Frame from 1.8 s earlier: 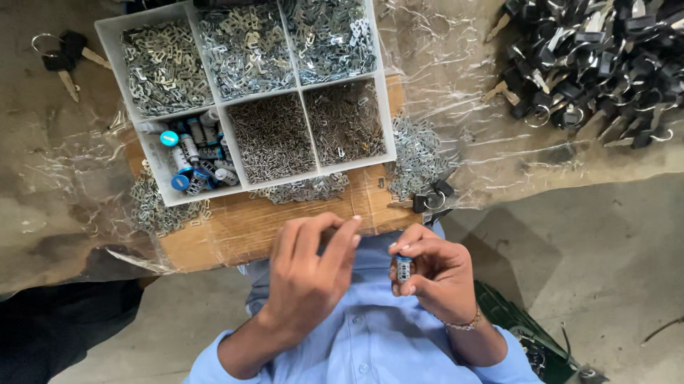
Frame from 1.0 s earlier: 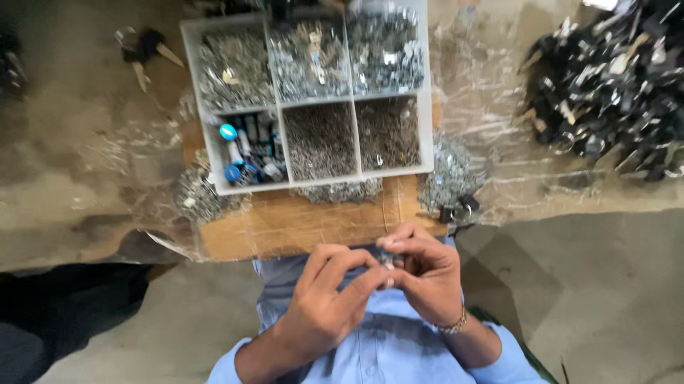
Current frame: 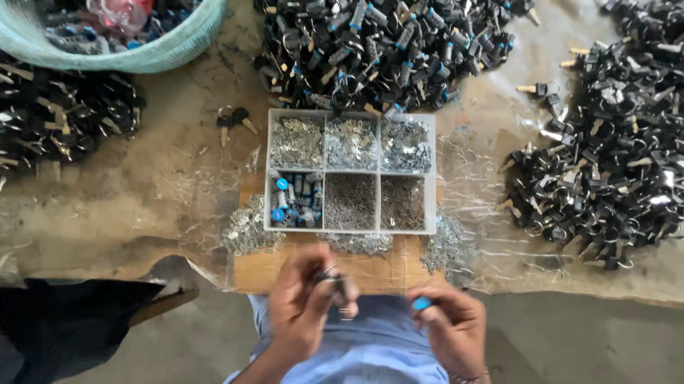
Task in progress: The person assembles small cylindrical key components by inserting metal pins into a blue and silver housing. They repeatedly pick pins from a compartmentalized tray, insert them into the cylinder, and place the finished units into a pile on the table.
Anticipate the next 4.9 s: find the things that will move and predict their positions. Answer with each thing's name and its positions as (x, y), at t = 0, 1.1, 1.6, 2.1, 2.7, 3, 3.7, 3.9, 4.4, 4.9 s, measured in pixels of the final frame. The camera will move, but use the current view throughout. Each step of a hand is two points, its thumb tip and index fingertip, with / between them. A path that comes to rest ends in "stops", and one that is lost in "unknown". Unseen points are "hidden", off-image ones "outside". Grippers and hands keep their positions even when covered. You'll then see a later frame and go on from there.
blue-capped silver lock cylinder: hidden hidden hidden hidden (391, 208) (388, 205) (379, 214) (378, 216) (373, 216) (372, 208)
left hand: (330, 289)/(330, 262) (319, 205)/(311, 177) (324, 210)/(322, 191) (328, 211)/(325, 201) (354, 216)/(352, 208) (354, 216)/(353, 209) (364, 215)/(360, 204) (370, 213)/(364, 203) (362, 213)/(356, 205) (350, 211)/(349, 203)
right hand: (426, 310)/(422, 294) (418, 298)/(424, 278) (385, 252)/(388, 239) (385, 250)/(387, 238) (395, 214)/(391, 197) (395, 210)/(391, 188) (376, 228)/(384, 199) (374, 233)/(382, 208) (375, 230)/(379, 205) (371, 224)/(377, 198)

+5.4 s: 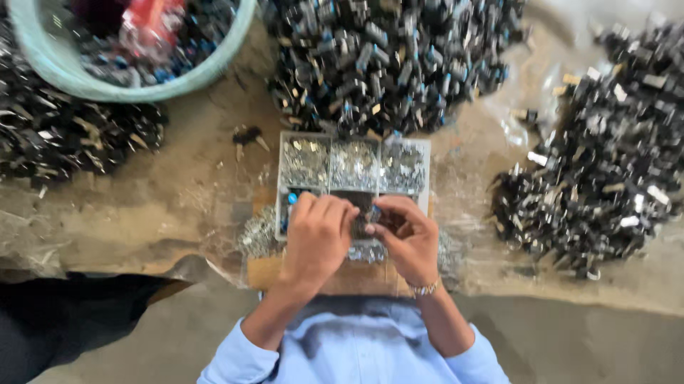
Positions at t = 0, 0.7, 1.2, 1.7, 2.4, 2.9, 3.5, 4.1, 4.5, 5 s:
left hand: (353, 215)/(351, 210) (366, 223)/(356, 218) (353, 216)/(349, 210) (364, 219)/(359, 212) (363, 224)/(355, 219) (356, 222)/(349, 213) (364, 221)/(360, 213) (367, 223)/(360, 219) (367, 228)/(360, 223) (361, 219)/(362, 209)
right hand: (369, 229)/(376, 206) (368, 236)/(373, 219) (372, 226)/(379, 205) (372, 231)/(379, 209) (368, 233)/(376, 216) (374, 226)/(381, 202) (374, 227)/(382, 206) (369, 236)/(375, 218) (366, 241)/(373, 224) (376, 228)/(383, 205)

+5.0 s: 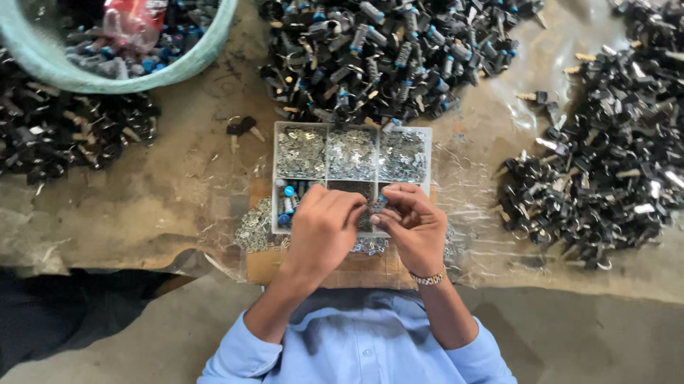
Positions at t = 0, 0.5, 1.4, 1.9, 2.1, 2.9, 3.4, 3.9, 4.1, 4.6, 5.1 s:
small white piece: hidden hidden hidden hidden hidden (315, 142) (313, 139) (287, 177) (294, 143) (283, 133) (291, 134)
left hand: (362, 210)/(362, 200) (357, 207)/(354, 198) (360, 212)/(360, 201) (370, 209)/(356, 203) (369, 209)/(350, 208) (311, 176)/(313, 167) (315, 138)/(312, 128) (282, 179)/(275, 171) (292, 141)/(288, 126) (275, 135)/(280, 128) (282, 135)/(297, 126)
right hand: (378, 218)/(385, 194) (376, 220)/(385, 198) (377, 219)/(387, 195) (375, 221)/(388, 205) (374, 223)/(388, 210) (380, 217)/(393, 196) (378, 215)/(390, 194) stops

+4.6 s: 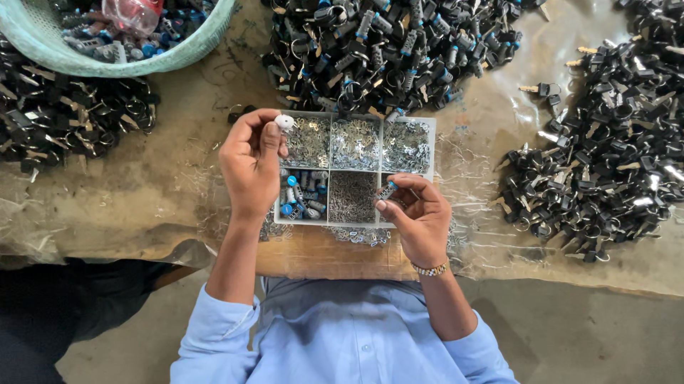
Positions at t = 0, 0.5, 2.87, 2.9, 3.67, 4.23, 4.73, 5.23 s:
blue-capped silver lock cylinder: (387, 192) (387, 192) (388, 191) (388, 191) (382, 196) (444, 299) (432, 302) (503, 298)
left hand: (276, 125)/(281, 118) (283, 125)/(298, 117) outside outside (347, 204)/(347, 194) (541, 167)/(531, 164) unknown
right hand: (382, 205)/(396, 182) (382, 205)/(395, 183) (384, 203)/(396, 178) (383, 203)/(395, 177) (379, 208)/(383, 179) (435, 313)/(451, 291) (425, 315)/(440, 294) (483, 306)/(507, 290)

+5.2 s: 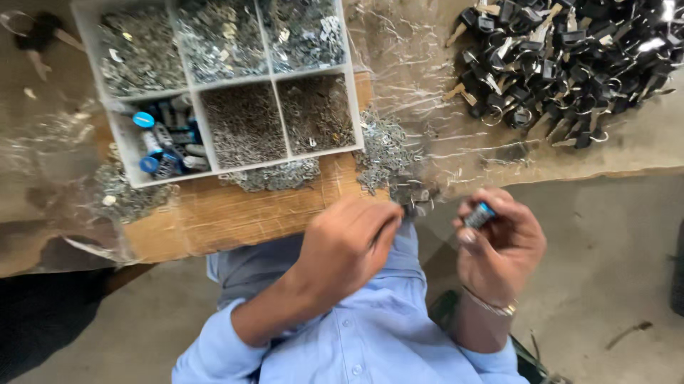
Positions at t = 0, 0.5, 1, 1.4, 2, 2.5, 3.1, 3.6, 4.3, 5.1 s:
blue-capped silver lock cylinder: (478, 215) (429, 216) (401, 258) (356, 259) (340, 263) (347, 265) (329, 264) (347, 271) (329, 256) (311, 268)
pair of black-headed keys on a ring: (414, 201) (397, 191) stops
left hand: (393, 225)/(392, 213) (334, 235)/(344, 209) (348, 232)/(352, 200) (312, 252)/(307, 245) (308, 257)/(295, 243) (301, 248)/(298, 223) (307, 278)/(309, 261) (285, 256)/(288, 238) (244, 257)/(237, 249) (294, 284)/(291, 274)
right hand: (455, 231)/(481, 205) (419, 232)/(438, 202) (393, 278)/(409, 245) (354, 277)/(360, 245) (339, 286)/(338, 252) (346, 283)/(346, 250) (330, 285)/(328, 255) (342, 287)/(345, 254) (329, 275)/(330, 240) (313, 291)/(309, 261)

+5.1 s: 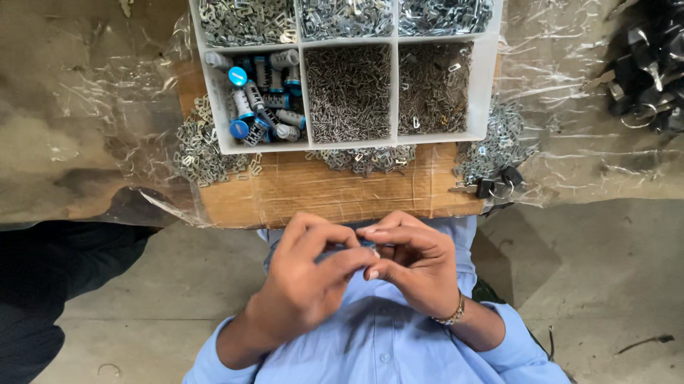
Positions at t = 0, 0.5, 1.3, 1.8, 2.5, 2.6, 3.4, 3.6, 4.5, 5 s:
blue-capped silver lock cylinder: (370, 249) (408, 255) (399, 247) (396, 255) (451, 262) (445, 262) (405, 246) (396, 272) (453, 254) (443, 244)
left hand: (356, 265)/(358, 257) (354, 225)/(358, 207) (392, 255)/(399, 251) (394, 254)/(395, 249) (422, 217)/(426, 186) (410, 220)/(416, 200) (390, 260)/(405, 251) (397, 274)/(396, 250) (415, 207)/(435, 168) (373, 223)/(394, 200)
right hand: (369, 272)/(369, 241) (404, 267)/(411, 236) (398, 264)/(407, 235) (392, 268)/(402, 240) (441, 278)/(456, 247) (436, 276)/(450, 245) (401, 263)/(409, 233) (400, 283)/(407, 250) (451, 273)/(463, 241) (438, 259)/(451, 229)

